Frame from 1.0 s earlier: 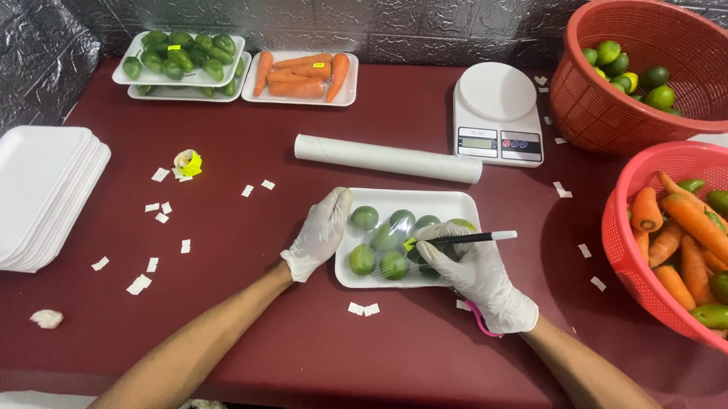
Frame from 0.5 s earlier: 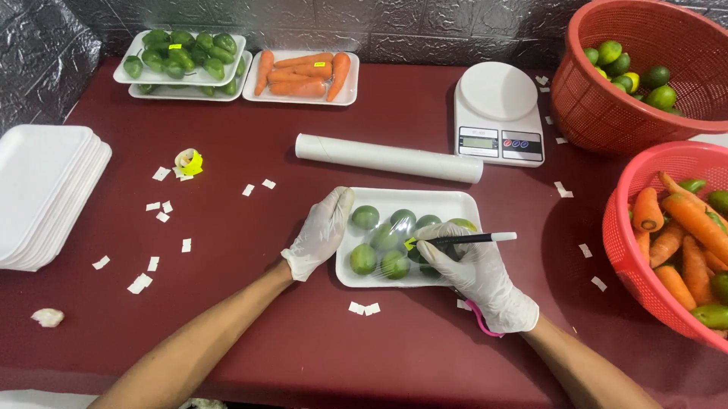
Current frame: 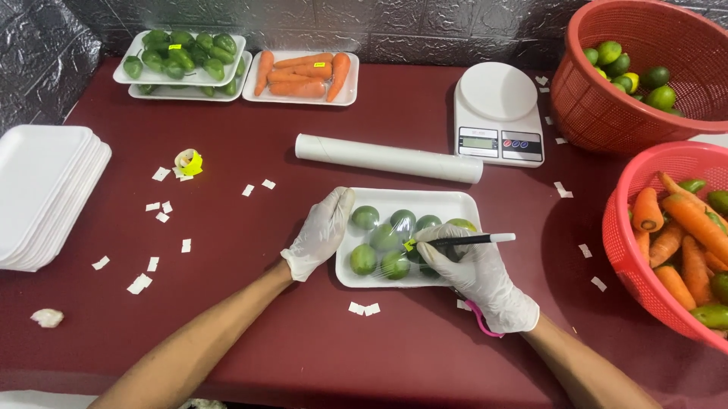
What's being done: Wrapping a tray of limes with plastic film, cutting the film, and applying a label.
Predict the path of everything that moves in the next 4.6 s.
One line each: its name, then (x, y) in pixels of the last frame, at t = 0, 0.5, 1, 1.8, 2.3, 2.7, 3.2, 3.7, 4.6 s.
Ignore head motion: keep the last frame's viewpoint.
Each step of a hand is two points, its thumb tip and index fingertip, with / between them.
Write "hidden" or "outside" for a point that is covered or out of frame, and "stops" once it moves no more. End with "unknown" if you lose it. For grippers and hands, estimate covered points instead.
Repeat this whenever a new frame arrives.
black marker with white end: (465, 240) (467, 239) (472, 235) (481, 247) (466, 252) (471, 252) (345, 189) (340, 180) (340, 180)
left hand: (351, 197)/(355, 202) (351, 198)/(354, 200) (353, 198)/(356, 201) (365, 205)/(369, 178) (389, 240)/(400, 232) (401, 251)/(412, 245) (311, 188)/(311, 178) (419, 301)/(402, 280) (416, 288)/(402, 287)
right hand: (416, 246)/(420, 238) (416, 243)/(421, 235) (418, 241)/(421, 235) (433, 238)/(438, 229) (426, 251)/(433, 239) (423, 271)/(436, 233) (425, 270)/(430, 263) (439, 259)/(451, 252) (438, 287)/(437, 281)

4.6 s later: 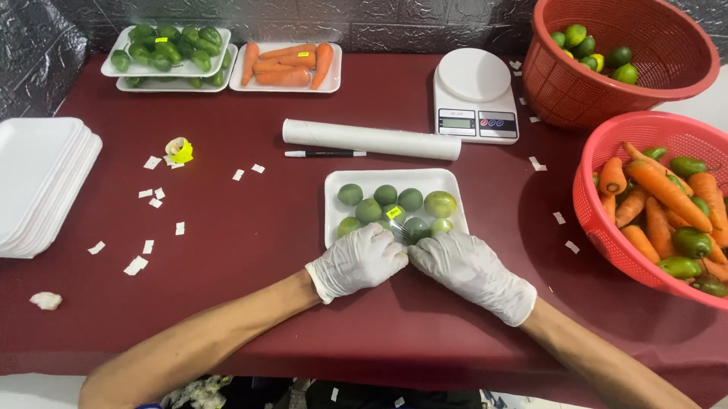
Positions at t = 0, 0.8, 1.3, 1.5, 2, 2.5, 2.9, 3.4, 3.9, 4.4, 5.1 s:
white foam tray of limes wrapped in film: (395, 211) (395, 212) (394, 213) (394, 212) (394, 210) (397, 212) (403, 206) (407, 178) (381, 161) (290, 47) (281, 53)
left hand: (403, 257)/(390, 258) (400, 255)/(387, 257) (400, 256)/(388, 258) (402, 255)/(387, 258) (402, 256)/(388, 259) (330, 173)/(319, 200) (333, 170)/(336, 186) (335, 150)/(362, 149) (301, 148)/(318, 144) (217, 46)/(234, 49) (223, 49)/(221, 54)
right hand: (425, 259)/(424, 254) (469, 247)/(471, 244) (454, 254)/(463, 251) (450, 251)/(461, 254) (446, 252)/(457, 252) (463, 188)/(461, 188) (469, 184)/(467, 195) (474, 166)/(480, 184) (467, 167)/(443, 176) (453, 182)/(432, 192) (449, 180)/(430, 198)

